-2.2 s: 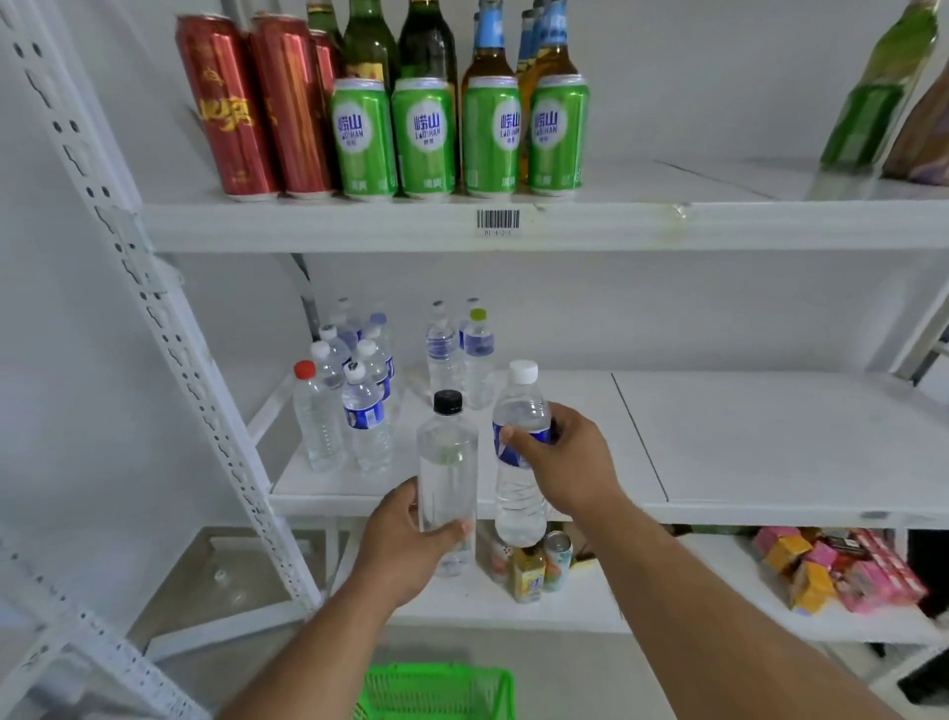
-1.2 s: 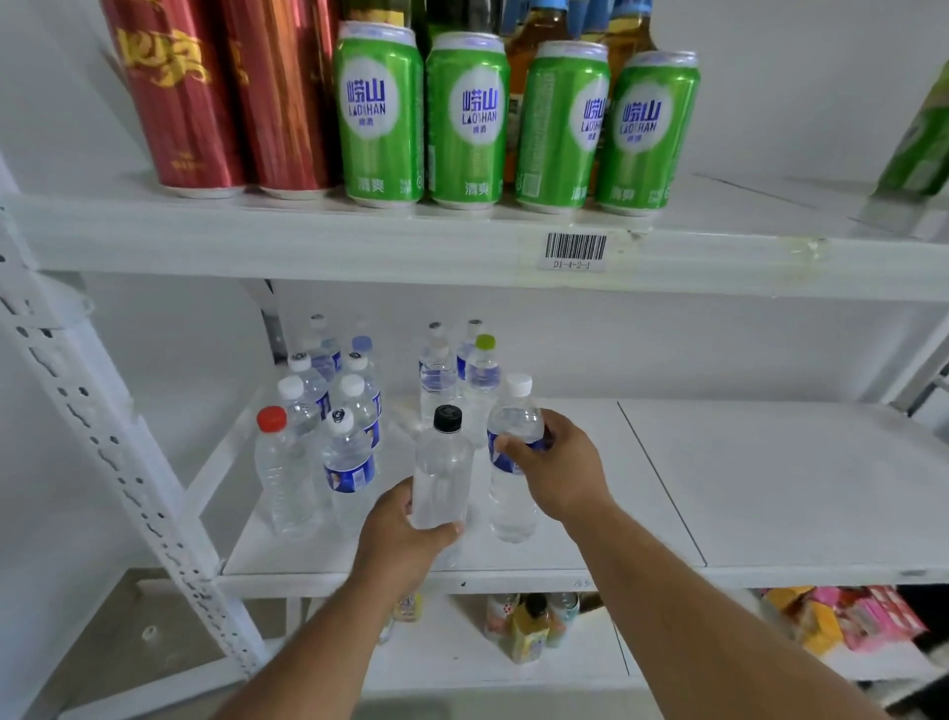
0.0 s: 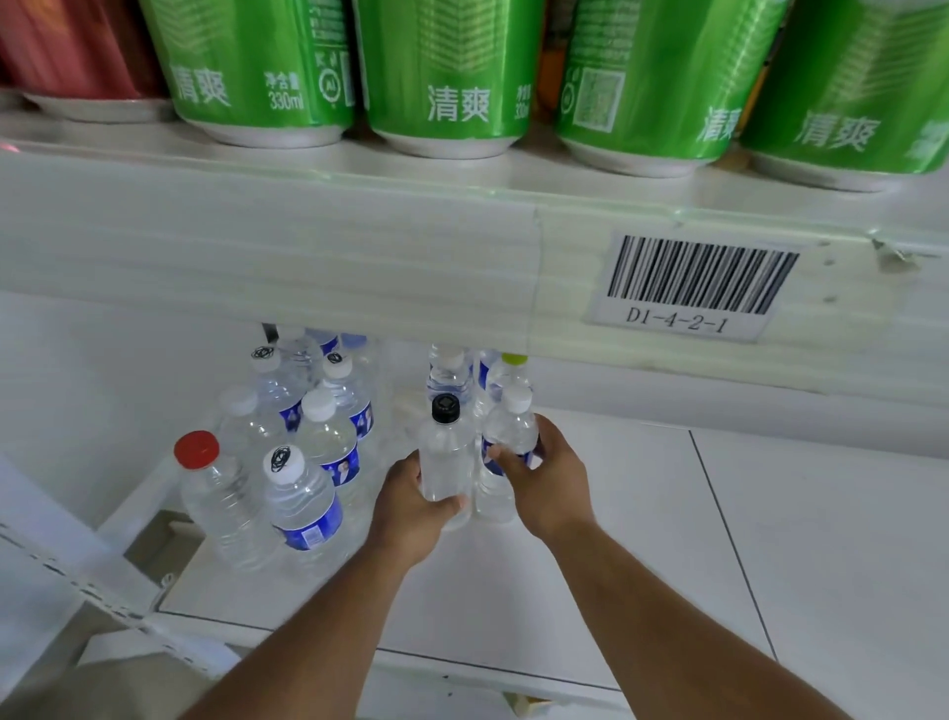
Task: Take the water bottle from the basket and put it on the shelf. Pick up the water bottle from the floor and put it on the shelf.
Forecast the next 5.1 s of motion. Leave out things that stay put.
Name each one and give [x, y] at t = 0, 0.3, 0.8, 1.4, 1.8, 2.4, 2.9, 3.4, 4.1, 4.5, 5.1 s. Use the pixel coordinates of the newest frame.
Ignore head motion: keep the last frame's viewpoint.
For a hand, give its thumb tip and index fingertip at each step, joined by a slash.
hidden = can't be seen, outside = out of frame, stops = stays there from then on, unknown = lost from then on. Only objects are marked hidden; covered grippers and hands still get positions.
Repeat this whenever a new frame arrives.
left hand: [467, 502]/[454, 463] [463, 492]/[441, 446] [460, 496]/[436, 449] [437, 614]/[428, 527] outside outside outside outside outside outside outside
right hand: [497, 452]/[505, 435] [493, 452]/[513, 427] [493, 463]/[515, 424] [474, 618]/[523, 574] outside outside unknown

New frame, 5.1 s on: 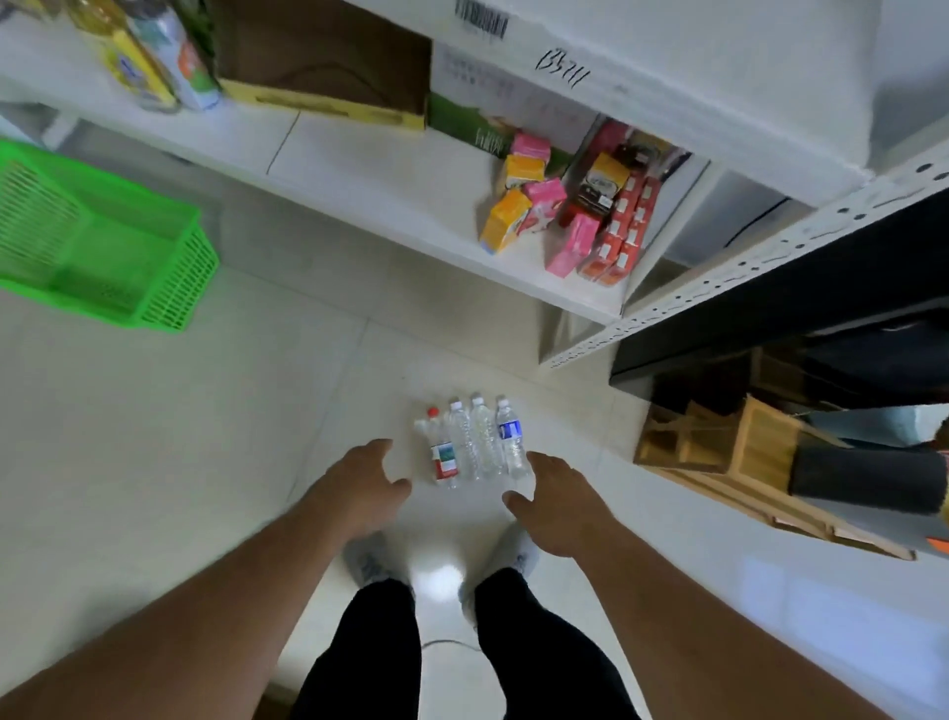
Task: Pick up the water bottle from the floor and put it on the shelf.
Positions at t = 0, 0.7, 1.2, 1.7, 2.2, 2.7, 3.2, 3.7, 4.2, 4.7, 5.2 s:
red-label bottle with red cap: [442, 448] [442, 448] [430, 450] [418, 454] [388, 421] [189, 364] hidden hidden hidden hidden hidden
unlabeled clear bottle with white cap: [464, 439] [464, 439] [452, 442] [441, 447] [430, 398] [342, 216] hidden hidden hidden hidden hidden
left hand: [407, 479]/[386, 434] [437, 461]/[417, 452] [432, 455]/[411, 448] [431, 463]/[419, 460] [406, 438]/[391, 428] [268, 446]/[215, 399] unknown
right hand: [506, 490]/[523, 461] [466, 444]/[472, 434] [451, 431]/[460, 423] [432, 438]/[436, 441] [417, 399]/[426, 390] [281, 179]/[323, 168] unknown

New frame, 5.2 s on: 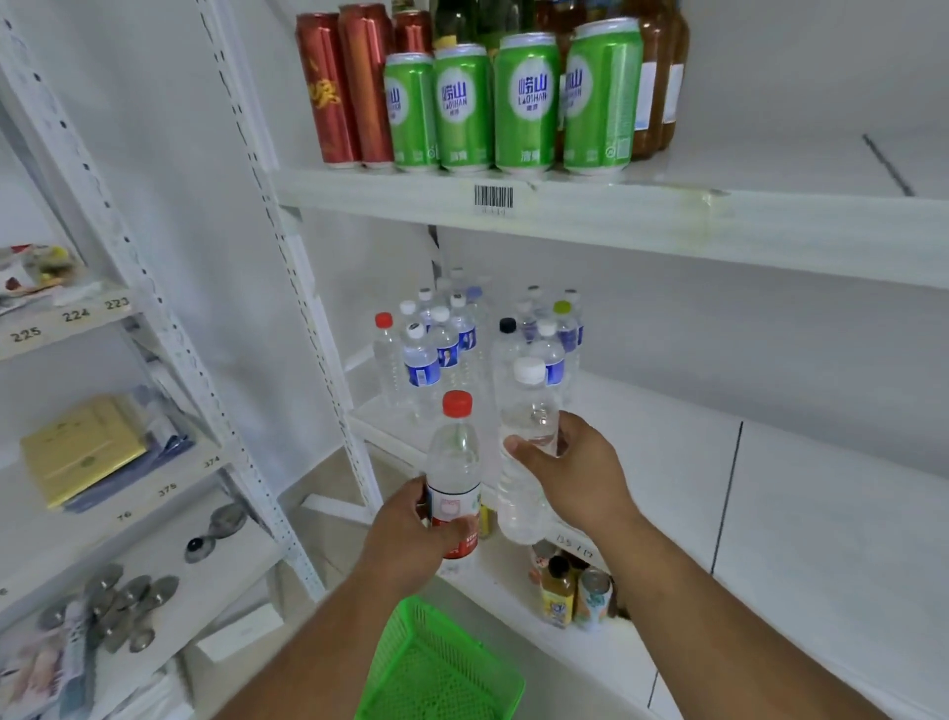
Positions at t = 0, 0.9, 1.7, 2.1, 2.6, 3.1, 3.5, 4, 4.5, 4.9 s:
red-label bottle with red cap: [454, 484] [472, 394] [491, 389] [495, 387] [494, 386] [498, 388] [498, 388] hidden hidden hidden
unlabeled clear bottle with white cap: [526, 451] [519, 403] [531, 395] [532, 391] [531, 392] [533, 397] [533, 397] hidden hidden hidden
left hand: [474, 524]/[455, 490] [474, 422]/[472, 396] [492, 416]/[492, 386] [497, 413]/[494, 384] [493, 416]/[492, 390] [448, 465]/[467, 429] [479, 570]/[518, 539] outside outside outside
right hand: [511, 436]/[527, 431] [499, 389]/[518, 384] [516, 388]/[536, 372] [520, 387]/[538, 367] [520, 399]/[536, 370] [472, 458]/[518, 452] [503, 580]/[580, 578] outside unknown

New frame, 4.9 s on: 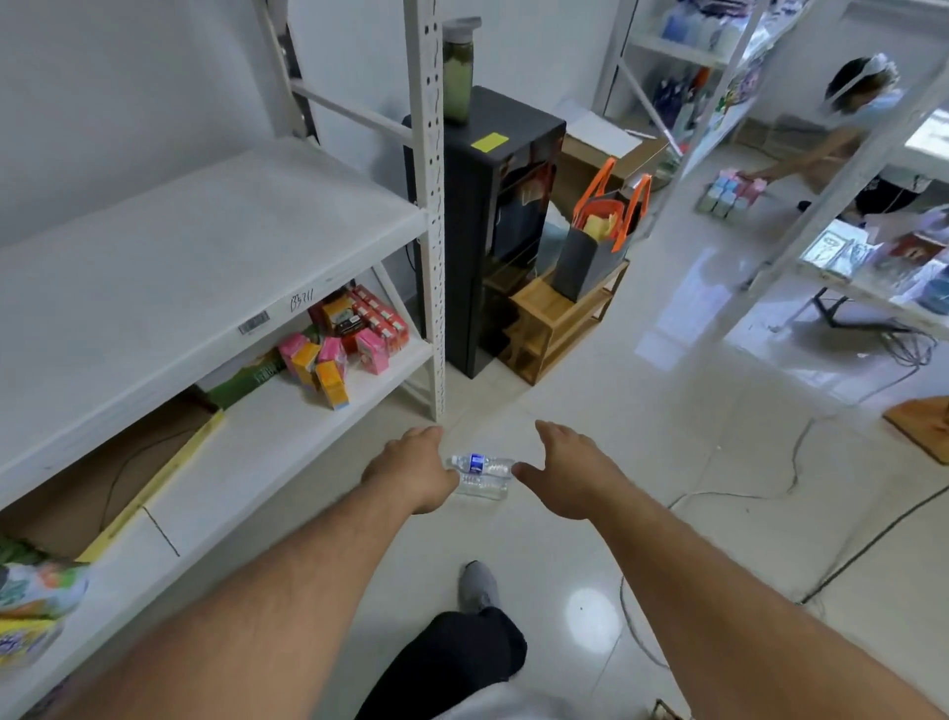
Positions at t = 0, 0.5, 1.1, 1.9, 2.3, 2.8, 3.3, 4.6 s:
unlabeled clear bottle with white cap: [479, 485] [479, 485] [479, 485] [479, 485] [479, 485] [479, 485] [472, 485] [453, 555]
blue-label bottle with printed white cap: [482, 466] [482, 466] [482, 466] [482, 466] [482, 466] [482, 466] [481, 466] [449, 392]
left hand: [456, 468]/[435, 421] [486, 352]/[467, 332] [485, 337]/[447, 331] [517, 406]/[478, 427] [507, 436]/[477, 460] [489, 473]/[478, 499] [482, 476]/[476, 492] [486, 514]/[456, 543]
right hand: [512, 462]/[537, 419] [524, 337]/[533, 308] [514, 307]/[506, 291] [528, 365]/[516, 357] [514, 391]/[497, 377] [481, 450]/[480, 437] [470, 470]/[475, 463] [427, 426]/[394, 408]

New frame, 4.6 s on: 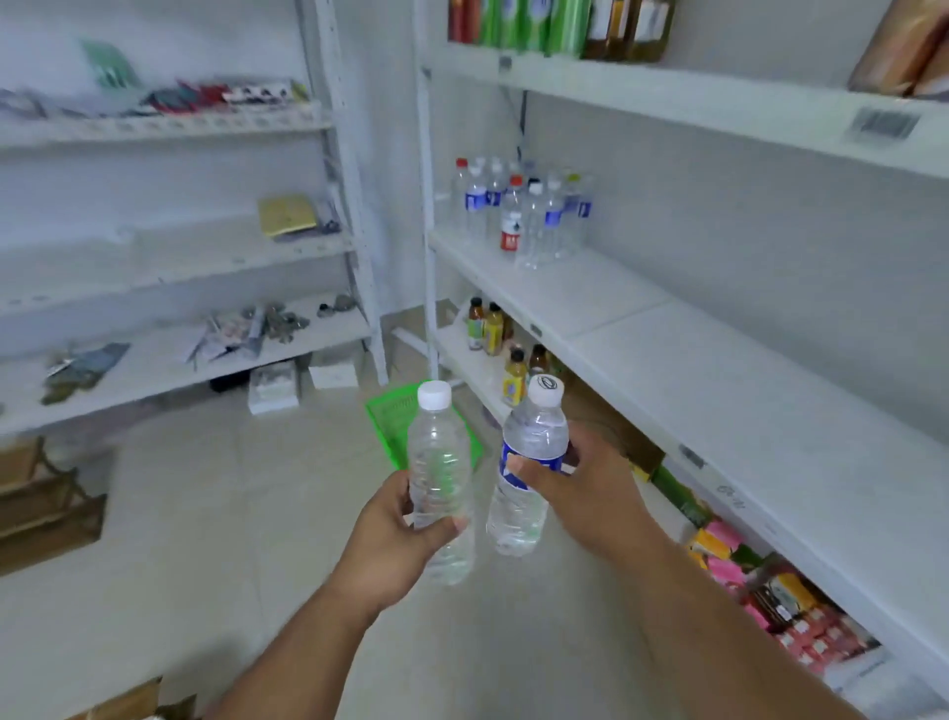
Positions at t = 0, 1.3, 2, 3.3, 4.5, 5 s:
unlabeled clear bottle with white cap: [440, 482] [374, 292] [336, 240] [430, 216] [489, 225] [498, 235]
blue-label bottle with printed white cap: [528, 466] [420, 271] [369, 225] [445, 199] [489, 204] [502, 218]
left hand: [461, 528]/[448, 492] [385, 316]/[378, 298] [339, 254]/[338, 240] [423, 227]/[430, 217] [481, 229]/[490, 220] [489, 242]/[499, 231]
right hand: [515, 464]/[526, 439] [408, 255]/[418, 246] [363, 216]/[375, 207] [443, 195]/[455, 188] [486, 205]/[499, 200] [497, 216]/[514, 214]

